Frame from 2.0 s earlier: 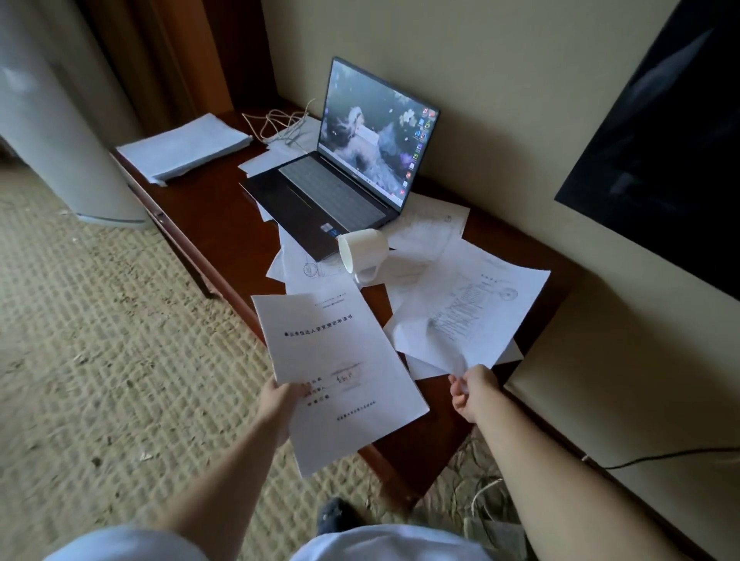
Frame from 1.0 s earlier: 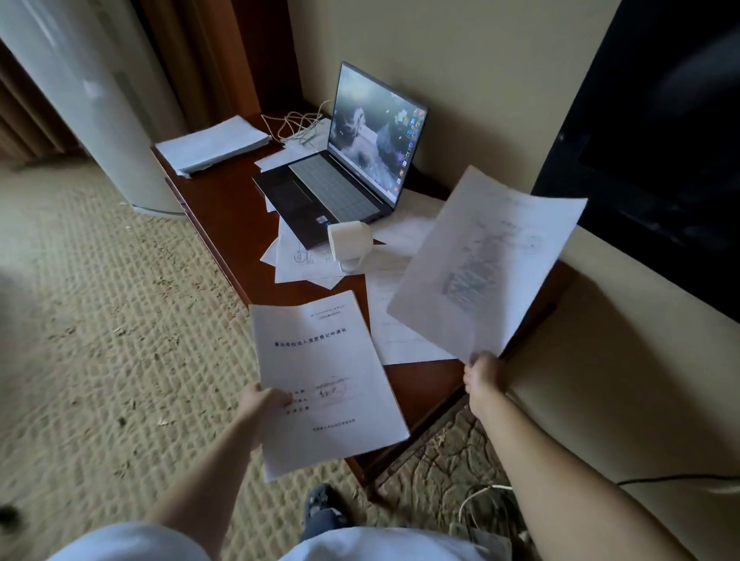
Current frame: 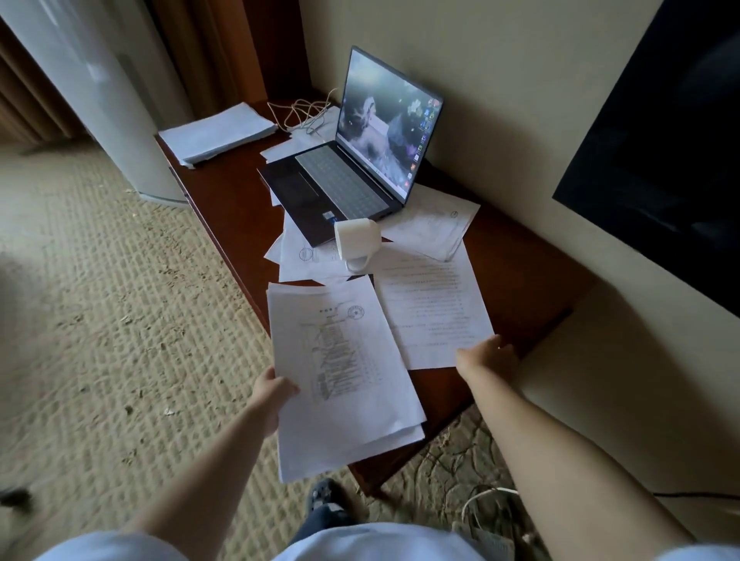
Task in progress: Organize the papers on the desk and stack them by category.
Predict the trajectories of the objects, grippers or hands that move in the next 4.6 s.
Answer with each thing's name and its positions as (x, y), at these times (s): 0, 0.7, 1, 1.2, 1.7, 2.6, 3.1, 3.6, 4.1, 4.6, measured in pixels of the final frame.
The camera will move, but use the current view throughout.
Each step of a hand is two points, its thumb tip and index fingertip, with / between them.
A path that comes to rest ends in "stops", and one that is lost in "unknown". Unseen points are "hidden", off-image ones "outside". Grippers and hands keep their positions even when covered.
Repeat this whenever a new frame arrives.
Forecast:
paper stack with printed title page: (345, 382) (353, 375) (349, 396) (343, 396) (338, 396) (332, 407) (335, 418) (341, 397) (346, 366) (344, 354)
sheet with table and round stamp: (342, 368) (348, 361) (351, 394) (343, 386) (336, 385) (333, 395) (335, 412) hidden hidden hidden
sheet of printed text: (432, 305) (404, 261) (333, 335) (344, 323) (357, 314) (347, 298) (341, 324) (364, 340) (355, 363) (353, 357)
left hand: (291, 396)/(300, 373) (306, 385)/(304, 353) (296, 375)/(285, 322) (298, 368)/(298, 344) (276, 369)/(297, 355) (292, 334)/(297, 338) (288, 364)/(293, 349) (295, 339)/(288, 329) (283, 341)/(297, 330) (297, 327)/(305, 315)
right hand: (461, 351)/(494, 345) (413, 283)/(407, 272) (370, 341)/(353, 358) (351, 285)/(330, 292) (342, 244)/(327, 241) (371, 302)/(400, 288) (372, 324)/(387, 315) (392, 347)/(415, 336) (411, 363)/(407, 368) (407, 306)/(418, 304)

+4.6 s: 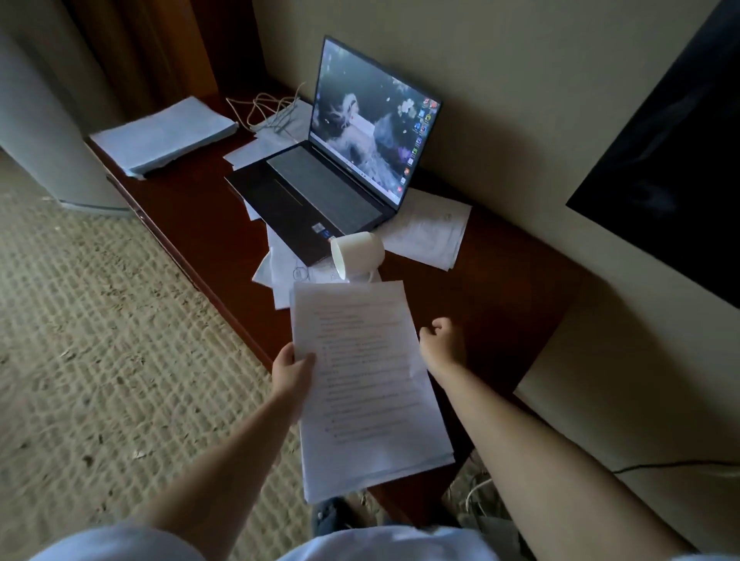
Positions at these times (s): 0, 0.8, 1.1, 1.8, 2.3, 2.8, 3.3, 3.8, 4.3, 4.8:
paper stack with printed title page: (368, 387) (389, 353) (390, 351) (391, 373) (367, 398) (317, 329) (325, 398) (366, 398) (363, 305) (357, 298)
sheet of printed text: (368, 382) (388, 352) (389, 349) (391, 373) (367, 396) (315, 322) (320, 362) hidden hidden hidden
form sheet with small oval stamp: (428, 228) (428, 224) (435, 223) (468, 280) (456, 273) (368, 408) (401, 394) (370, 386) (359, 305) (352, 294)
left hand: (311, 363)/(318, 349) (336, 337)/(337, 325) (337, 336)/(339, 325) (336, 352)/(344, 336) (304, 373)/(319, 352) (309, 357)/(315, 352) (317, 371)/(318, 364) (329, 386)/(318, 364) (310, 343)/(305, 305) (328, 296)/(298, 274)
right hand: (425, 325)/(433, 320) (434, 247)/(434, 252) (447, 253)/(438, 259) (462, 338)/(456, 340) (453, 344)/(439, 339) (456, 362)/(454, 356) (461, 351)/(465, 333) (408, 346)/(413, 315) (417, 285)/(451, 241) (395, 255)/(436, 208)

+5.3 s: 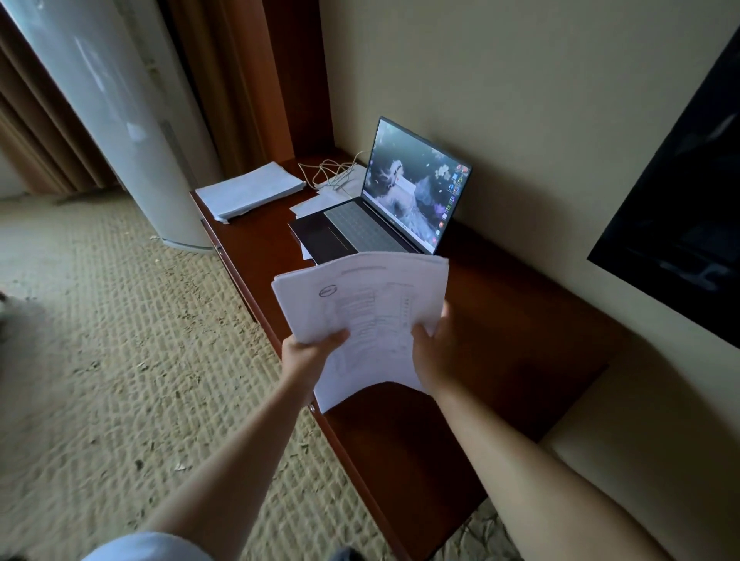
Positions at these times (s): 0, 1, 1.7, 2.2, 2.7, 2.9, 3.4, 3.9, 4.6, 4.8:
paper stack with printed title page: (365, 324) (226, 263) (238, 199) (252, 200) (254, 203) (255, 203) (257, 205) (249, 194) stops
form sheet with small oval stamp: (365, 324) (226, 263) (238, 199) (252, 200) (254, 203) (255, 203) (257, 205) (249, 194) stops
left hand: (349, 331)/(333, 323) (178, 258)/(177, 257) (195, 180)/(205, 179) (224, 174)/(232, 176) (226, 181)/(236, 179) (228, 182)/(237, 180) (233, 182)/(239, 179) (228, 184)/(235, 181) (250, 237)/(261, 238) (256, 256)/(266, 256)
right hand: (415, 327)/(426, 295) (247, 262)/(253, 246) (253, 197)/(268, 196) (258, 195)/(270, 198) (256, 199)/(273, 202) (256, 201)/(272, 203) (259, 202)/(273, 205) (258, 195)/(271, 195) (275, 245)/(287, 244) (275, 265)/(287, 263)

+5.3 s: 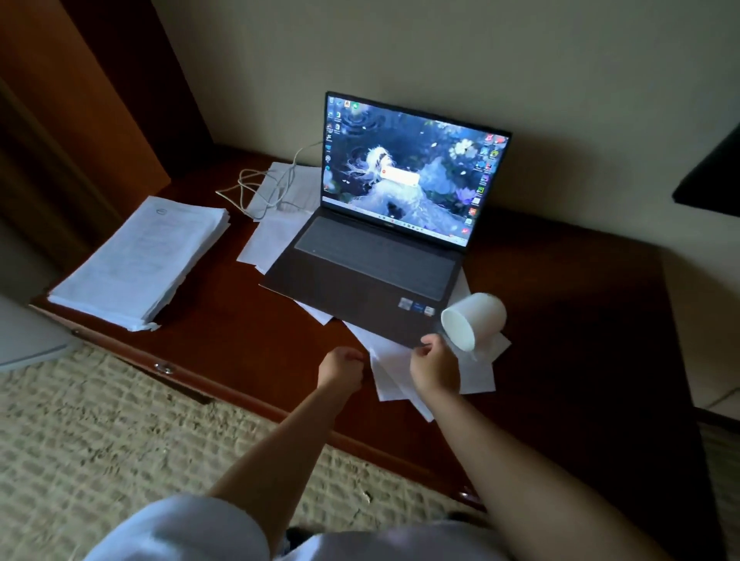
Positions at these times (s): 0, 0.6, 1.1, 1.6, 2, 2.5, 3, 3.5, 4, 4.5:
white mug: (473, 322) (474, 318) (517, 283) stops
stamped invoice papers: (410, 372) (410, 372) (410, 372) (439, 357) (433, 354) (422, 364) (461, 428) (501, 455) (493, 451) (418, 380)
open gray laptop: (388, 222) (388, 222) (388, 222) (386, 224) (386, 223) (389, 222) (391, 222) (394, 221) (402, 213) (402, 213)
left hand: (354, 366)/(362, 360) (429, 352)/(432, 350) (438, 359)/(438, 351) (427, 359)/(430, 351) (429, 346)/(430, 343) (430, 330)/(432, 335) (432, 332)/(433, 334) (429, 347)/(429, 342) (409, 357)/(415, 361) (342, 382)/(332, 394)
right hand: (425, 347)/(423, 338) (468, 336)/(465, 352) (502, 318)/(502, 310) (470, 344)/(481, 335) (455, 347)/(460, 342) (470, 364)/(475, 361) (520, 369)/(515, 363) (566, 366)/(558, 370) (560, 370)/(556, 371) (505, 360)/(505, 364)

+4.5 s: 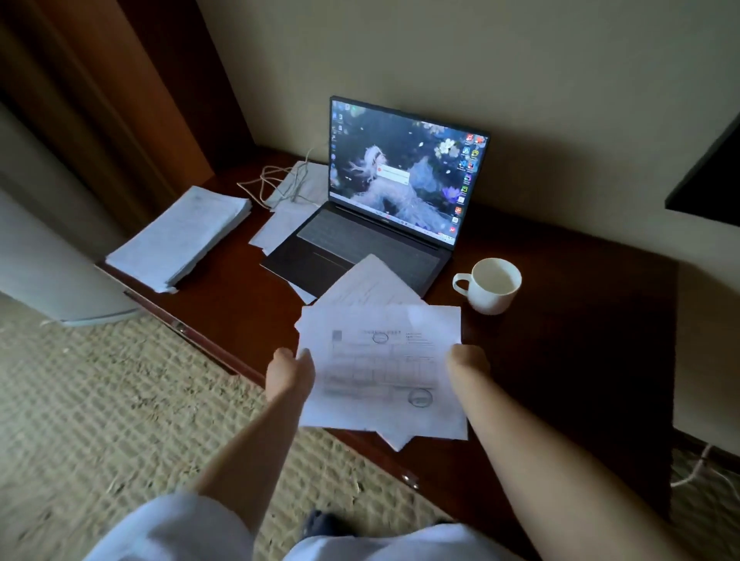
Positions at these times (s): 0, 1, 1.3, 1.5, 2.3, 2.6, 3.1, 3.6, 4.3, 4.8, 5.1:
stamped invoice papers: (382, 364) (320, 323) (329, 326) (336, 321) (266, 262) (246, 262) (228, 253) (207, 242) (217, 251) stops
left hand: (301, 351)/(296, 363) (281, 354)/(282, 335) (299, 351)/(304, 345) (302, 350)/(310, 344) (260, 287)/(249, 275) (239, 277)/(229, 266) (221, 272)/(218, 271) (175, 254)/(183, 247) (186, 243)/(181, 231) (216, 253)/(230, 246) (245, 271)/(256, 260)
right hand: (462, 355)/(467, 361) (420, 346)/(431, 338) (401, 365)/(417, 358) (402, 353)/(425, 341) (340, 294)/(339, 284) (301, 293)/(317, 272) (283, 297)/(286, 290) (260, 249)/(258, 262) (260, 272)/(261, 263) (268, 260)/(274, 235) (283, 265)/(290, 238)

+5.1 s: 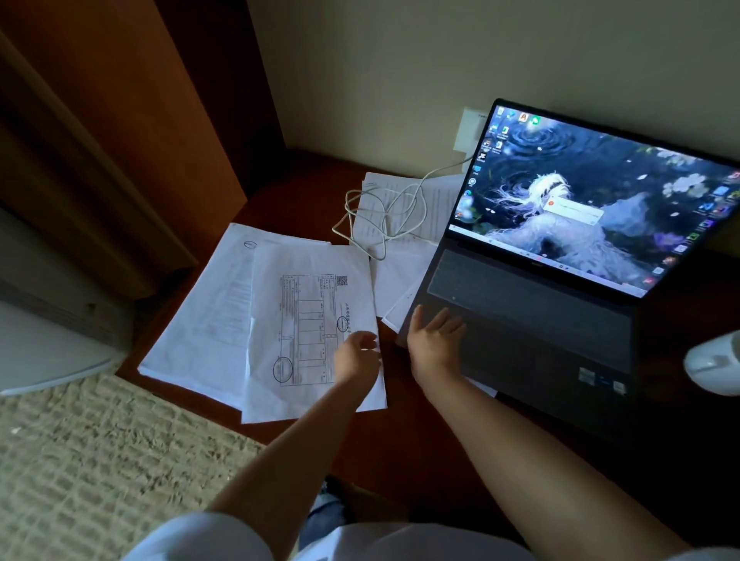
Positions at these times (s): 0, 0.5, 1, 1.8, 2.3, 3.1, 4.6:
sheet with short handwritten note: (399, 285) (399, 285) (406, 278) (360, 339) (318, 324) (304, 298) (311, 344)
left hand: (368, 356)/(378, 338) (402, 319)/(391, 306) (394, 315)/(394, 318) (278, 331)/(289, 331) (220, 355)/(237, 350) (261, 345)/(258, 345) (244, 350)/(254, 360)
right hand: (423, 342)/(421, 302) (432, 376)/(438, 337) (411, 349)/(417, 321) (420, 341)/(416, 310) (411, 349)/(409, 309) (308, 363)/(314, 323) (360, 334)/(365, 321)

